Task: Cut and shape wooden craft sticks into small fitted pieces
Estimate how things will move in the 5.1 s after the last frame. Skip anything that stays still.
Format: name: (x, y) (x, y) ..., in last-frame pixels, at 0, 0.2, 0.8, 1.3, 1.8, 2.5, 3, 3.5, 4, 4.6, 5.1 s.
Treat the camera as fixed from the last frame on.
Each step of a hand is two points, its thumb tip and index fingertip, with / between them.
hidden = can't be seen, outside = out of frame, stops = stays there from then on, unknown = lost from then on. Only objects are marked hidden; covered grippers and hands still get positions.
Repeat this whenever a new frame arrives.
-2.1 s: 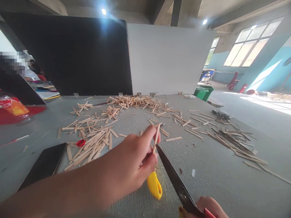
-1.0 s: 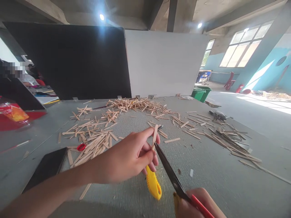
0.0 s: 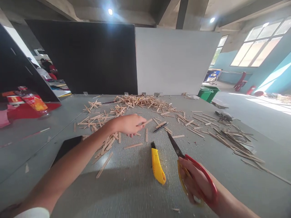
red and yellow handled scissors: (184, 160) (187, 155) (179, 148) (184, 148) (205, 149) stops
yellow utility knife: (157, 164) (157, 164) (157, 164) (157, 164) (157, 157) (187, 136) (187, 135) (185, 133) (186, 135) (188, 138) (188, 138)
black pen: (160, 127) (160, 127) (160, 127) (160, 127) (160, 127) (160, 127) (160, 127) (160, 127) (158, 126) (174, 148) (175, 144)
trimmed wooden craft stick: (146, 123) (139, 119) (134, 124) (131, 127) stops
short wooden craft stick: (133, 146) (133, 146) (133, 146) (133, 146) (137, 145) (157, 155) (161, 159) (161, 159) (161, 155) (155, 156) (155, 157)
left hand: (146, 133)/(144, 131) (138, 129)/(137, 126) (131, 125)/(131, 123) unknown
right hand: (178, 155)/(183, 179) (179, 152)/(185, 166) (190, 156)/(184, 153) (199, 157)/(191, 156) (162, 183)/(155, 177) (188, 151)/(187, 149) (187, 151)/(186, 148) (186, 146)/(183, 141) (164, 127)/(163, 127) (156, 154)/(163, 156) (156, 149)/(165, 155)

